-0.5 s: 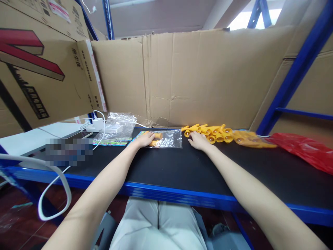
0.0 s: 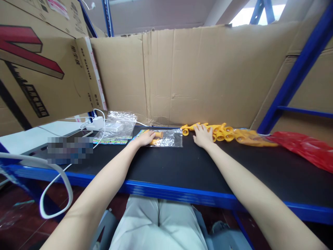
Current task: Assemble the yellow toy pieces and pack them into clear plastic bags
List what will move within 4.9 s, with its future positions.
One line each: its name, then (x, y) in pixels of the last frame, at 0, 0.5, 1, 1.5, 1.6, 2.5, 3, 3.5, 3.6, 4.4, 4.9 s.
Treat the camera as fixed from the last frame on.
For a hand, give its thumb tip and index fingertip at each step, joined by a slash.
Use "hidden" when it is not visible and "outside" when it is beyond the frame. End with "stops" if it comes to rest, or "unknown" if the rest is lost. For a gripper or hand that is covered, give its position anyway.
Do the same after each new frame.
clear plastic bag with colorful header: (163, 138) (165, 140) (165, 140) (165, 140) (165, 140) (166, 142) stops
yellow toy piece: (154, 142) (156, 143) (155, 143) (156, 143) (156, 142) (156, 144) (157, 145) (158, 144) (159, 145) stops
yellow toy piece: (157, 135) (160, 136) (161, 136) (160, 136) (160, 136) (161, 136) (164, 137) (163, 137) (162, 137) hidden hidden
yellow toy piece: (191, 128) (192, 129) (193, 124) (180, 134) (178, 134) (176, 134) (176, 134) (171, 135) (171, 135) (167, 135) (164, 136)
left hand: (156, 133)/(156, 132) (159, 135)/(160, 133) (159, 135)/(160, 133) (159, 135)/(160, 134) (159, 135)/(159, 133) (160, 136)/(160, 134) (162, 136)/(162, 135) (159, 134)/(155, 128) (158, 135)/(154, 128) (162, 137)/(160, 130) (161, 137)/(159, 132)
right hand: (194, 135)/(194, 127) (197, 135)/(196, 129) (196, 129)/(199, 127) (180, 133)/(181, 135) (181, 132)/(182, 133) (185, 136)/(181, 134) (187, 135)/(184, 131) (180, 136)/(182, 140) (179, 136)/(182, 140) (177, 135)/(177, 139) (174, 139)/(175, 138)

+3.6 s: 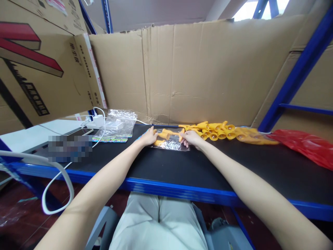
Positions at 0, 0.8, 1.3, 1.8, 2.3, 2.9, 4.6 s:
clear plastic bag with colorful header: (168, 140) (169, 140) (168, 141) (168, 141) (165, 139) (159, 136) (167, 139)
yellow toy piece: (159, 143) (162, 144) (161, 144) (160, 144) (158, 142) (153, 140) hidden
yellow toy piece: (171, 133) (167, 133) (164, 134) (164, 134) (162, 133) (156, 132) hidden
yellow toy piece: hidden (189, 127) (189, 127) (189, 127) (188, 127) (187, 127) (175, 140)
left hand: (158, 133)/(154, 126) (162, 135)/(160, 128) (161, 136)/(159, 130) (161, 137)/(159, 136) (157, 135)/(156, 134) (152, 133)/(150, 132) unknown
right hand: (179, 134)/(182, 138) (178, 133)/(177, 137) (174, 137)/(175, 136) (172, 140)/(171, 138) (185, 132)/(180, 130) (190, 126)/(192, 123) (183, 140)/(179, 140)

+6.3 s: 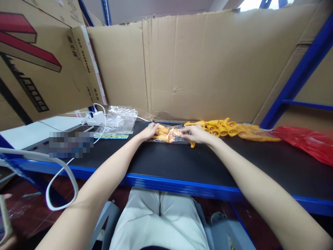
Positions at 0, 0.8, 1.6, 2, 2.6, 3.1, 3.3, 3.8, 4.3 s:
clear plastic bag with colorful header: (166, 133) (168, 134) (169, 134) (169, 134) (166, 139) (169, 145) (170, 146) (170, 148) (164, 151)
yellow toy piece: (189, 138) (179, 138) (176, 136) (176, 137) hidden hidden hidden hidden hidden
left hand: (158, 124)/(158, 128) (168, 132)/(162, 125) (160, 121)/(162, 122) (161, 129)/(162, 123) (155, 123)/(156, 121) (160, 130)/(158, 132) (159, 129)/(157, 130) (159, 132)/(158, 130) (154, 131)/(157, 134)
right hand: (183, 136)/(178, 132) (178, 135)/(177, 132) (182, 131)/(183, 130) (185, 127)/(185, 132) (190, 126)/(191, 126) (184, 132)/(184, 133) (185, 131)/(186, 131) (184, 133)/(183, 131) (185, 132)/(184, 138)

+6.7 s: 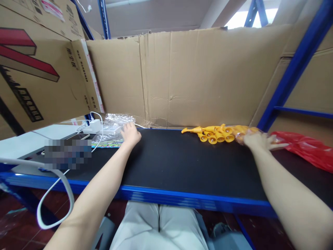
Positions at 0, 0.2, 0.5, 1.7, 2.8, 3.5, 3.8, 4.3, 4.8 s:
clear plastic bag with colorful header: (117, 131) (115, 131) (116, 131) (165, 136) (161, 135) (160, 136) (157, 136) (157, 137) (153, 136)
yellow toy piece: hidden hidden hidden (194, 130) (185, 137) (167, 132) (185, 133) (183, 141) (186, 140)
left hand: (138, 132)/(134, 122) (134, 137)/(124, 130) (131, 138)/(128, 134) (159, 141)/(158, 137) (152, 141)/(154, 136) (152, 141)/(152, 137) (149, 140)/(151, 137) (156, 137)/(160, 136) (177, 143)/(170, 140)
right hand: (249, 130)/(254, 130) (245, 121)/(247, 118) (215, 124)/(214, 119) (200, 138)/(203, 136) (193, 142)/(190, 138) (171, 136)/(174, 136) (189, 136)/(191, 134) (188, 143)/(189, 140) (193, 143)/(196, 143)

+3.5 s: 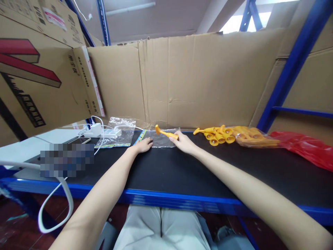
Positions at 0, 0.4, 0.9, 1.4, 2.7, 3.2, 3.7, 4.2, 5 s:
clear plastic bag with colorful header: (160, 138) (158, 138) (157, 139) (154, 139) (169, 139) (177, 145) (175, 146) (158, 138) (164, 141)
yellow toy piece: (167, 134) (185, 135) (183, 143) (187, 141) (173, 142) (168, 143) (162, 146) (154, 143) (157, 144)
yellow toy piece: hidden hidden hidden hidden (200, 136) (200, 136) (200, 136) (198, 136) (191, 134)
left hand: (153, 143)/(153, 139) (150, 143)/(152, 140) (157, 139)/(160, 138) (177, 144)/(171, 142) (149, 142)/(150, 140) (158, 142)/(158, 140) (159, 142)/(159, 135) (146, 139)/(141, 130) (154, 141)/(156, 137)
right hand: (172, 138)/(174, 138) (190, 137)/(192, 135) (189, 145)/(190, 142) (194, 145)/(196, 144) (183, 148)/(180, 144) (179, 150)/(178, 148) (178, 152)/(174, 148) (198, 141)/(200, 136) (195, 138)/(192, 135)

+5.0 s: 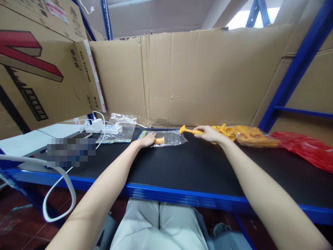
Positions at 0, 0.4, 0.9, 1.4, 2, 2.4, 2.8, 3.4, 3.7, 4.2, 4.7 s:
clear plastic bag with colorful header: (164, 138) (164, 141) (170, 144) (174, 144) (173, 145) (166, 138) (163, 138) (163, 137) (163, 137) (163, 137) (168, 142)
yellow toy piece: (158, 141) (157, 144) (162, 147) (169, 150) (169, 148) (160, 143) (158, 142) (158, 142) (158, 142) (158, 142) (162, 146)
yellow toy piece: (191, 131) (184, 140) (174, 141) (174, 139) (173, 139) (162, 135) (159, 134) (160, 134) (159, 134) (159, 134) (164, 137)
yellow toy piece: hidden hidden (205, 129) (205, 129) (205, 129) (205, 129) (203, 130) (198, 132) (198, 131) (212, 121) (184, 139)
left hand: (155, 137)/(157, 134) (155, 140)/(158, 134) (161, 144)/(163, 135) (168, 144)/(169, 137) (166, 143)/(167, 137) (157, 139)/(157, 136) (154, 138)/(155, 136) (154, 138)/(156, 136) (154, 138)/(155, 136) (154, 138)/(155, 136) (160, 139)/(161, 137)
right hand: (196, 136)/(192, 133) (189, 143)/(186, 141) (179, 144)/(175, 141) (175, 141)/(173, 135) (178, 142)/(178, 139) (199, 129)/(198, 130) (204, 138)/(202, 134) (201, 139)/(193, 135) (199, 136)/(195, 130) (205, 120)/(211, 119) (185, 142)/(181, 140)

